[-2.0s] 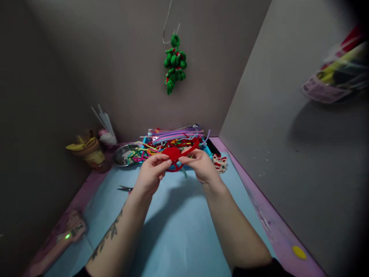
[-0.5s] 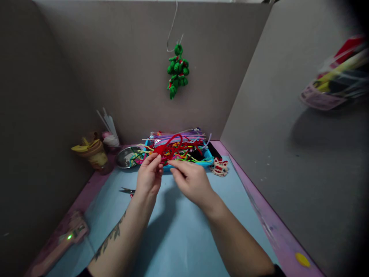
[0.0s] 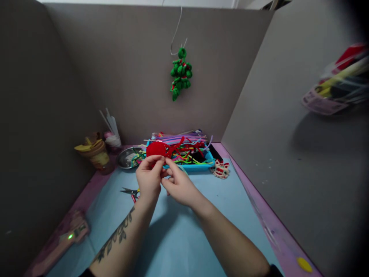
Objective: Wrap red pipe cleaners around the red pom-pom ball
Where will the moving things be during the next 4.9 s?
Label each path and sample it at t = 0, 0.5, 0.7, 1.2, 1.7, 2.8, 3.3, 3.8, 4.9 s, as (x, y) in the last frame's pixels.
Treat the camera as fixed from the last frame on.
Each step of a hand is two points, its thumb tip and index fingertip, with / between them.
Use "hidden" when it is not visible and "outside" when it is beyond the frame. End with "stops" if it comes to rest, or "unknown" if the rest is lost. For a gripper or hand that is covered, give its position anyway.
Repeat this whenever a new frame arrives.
red pipe cleaner ball with frame: (158, 151) (165, 154) (166, 154) (162, 152) (163, 153) (171, 155) (174, 156) (175, 156) (165, 153)
left hand: (164, 159)/(159, 158) (166, 158)/(160, 156) (166, 158)/(160, 156) (166, 157)/(160, 156) (165, 157)/(160, 156) (173, 163)/(170, 161) (176, 164)/(171, 162) (176, 164)/(171, 162) (166, 159)/(161, 157)
right hand: (163, 181)/(159, 159) (166, 172)/(160, 171) (168, 171)/(162, 169) (159, 195)/(149, 203) (179, 161)/(179, 155) (181, 160)/(178, 159) (182, 159)/(179, 159) (184, 161)/(180, 160) (182, 164)/(177, 163)

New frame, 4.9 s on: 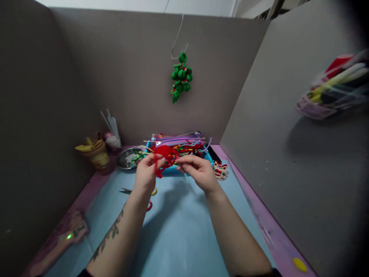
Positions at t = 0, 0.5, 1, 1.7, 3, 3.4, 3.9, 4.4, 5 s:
red pipe cleaner ball with frame: (165, 154) (174, 155) (173, 156) (171, 156) (172, 156) (168, 155) (165, 155) (180, 161) (172, 156)
left hand: (166, 160)/(161, 157) (168, 160)/(170, 155) (174, 163)/(174, 156) (175, 163)/(175, 156) (175, 163)/(175, 156) (169, 159)/(169, 152) (171, 160)/(170, 154) (177, 165)/(176, 160) (170, 158)/(163, 147)
right hand: (182, 165)/(176, 164) (183, 160)/(178, 162) (182, 161)/(178, 161) (181, 159)/(180, 162) (178, 160)/(177, 164) (176, 164)/(176, 157) (176, 162)/(174, 161) (195, 150)/(192, 152) (177, 161)/(179, 163)

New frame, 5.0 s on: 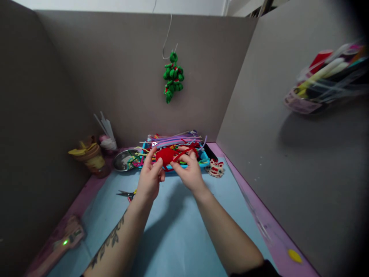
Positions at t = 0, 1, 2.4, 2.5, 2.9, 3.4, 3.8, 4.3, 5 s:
left hand: (164, 158)/(158, 148) (170, 162)/(158, 150) (164, 159)/(155, 148) (164, 159)/(154, 149) (160, 158)/(155, 148) (164, 160)/(158, 148) (162, 158)/(157, 150) (164, 159)/(158, 148) (168, 170)/(167, 153)

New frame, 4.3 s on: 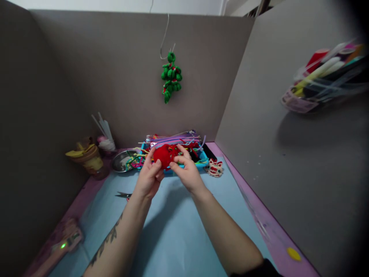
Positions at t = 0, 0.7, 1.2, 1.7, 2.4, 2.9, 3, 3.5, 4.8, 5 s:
red pipe cleaner ball with frame: (164, 156) (168, 162) (167, 162) (168, 163) (168, 154) (170, 157) (168, 158) (169, 161) (163, 157) (161, 158)
left hand: (163, 160)/(157, 148) (167, 170)/(166, 153) (166, 168)/(164, 158) (169, 170)/(170, 159) (166, 164)/(154, 151) (168, 166)/(166, 160) (167, 165)/(167, 163) (170, 170)/(170, 171) (158, 158)/(155, 157) (158, 159)/(155, 157)
right hand: (170, 162)/(172, 166) (178, 164)/(175, 162) (171, 165)/(170, 158) (175, 160)/(178, 159) (177, 157)/(183, 155) (176, 159)/(184, 158) (175, 160)/(182, 159) (177, 162)/(174, 164) (168, 161)/(173, 164) (166, 164)/(170, 165)

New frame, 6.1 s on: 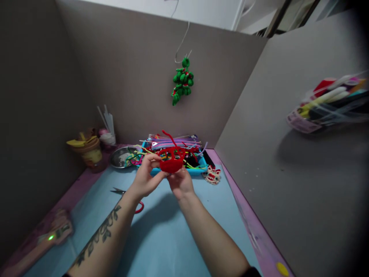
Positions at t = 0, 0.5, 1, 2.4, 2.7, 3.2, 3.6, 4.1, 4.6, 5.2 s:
red pipe cleaner ball with frame: (171, 162) (171, 157) (165, 159) (170, 159) (171, 158) (169, 159) (169, 158) (165, 157) (160, 158) (167, 161)
left hand: (166, 178)/(159, 161) (171, 171)/(156, 149) (162, 159)/(157, 156) (171, 165)/(168, 159) (173, 166)/(168, 160) (173, 165)/(163, 154) (170, 163)/(160, 154) (167, 165)/(158, 152) (159, 158)/(152, 150) (167, 162)/(159, 154)
right hand: (172, 169)/(174, 162) (171, 166)/(172, 160) (173, 164)/(177, 164) (175, 162)/(174, 163) (175, 162)/(176, 166) (175, 162)/(174, 166) (174, 162)/(173, 166) (193, 152)/(189, 152) (191, 158)/(189, 154) (185, 161)/(183, 161)

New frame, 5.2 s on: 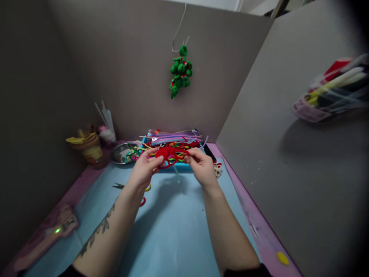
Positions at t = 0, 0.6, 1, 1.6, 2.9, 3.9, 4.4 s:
right hand: (185, 155)/(183, 155) (180, 158)/(185, 155) (179, 157)/(182, 157) (178, 159)/(184, 152) (178, 158)/(174, 154) (173, 159)/(171, 162) (172, 161)/(171, 160)

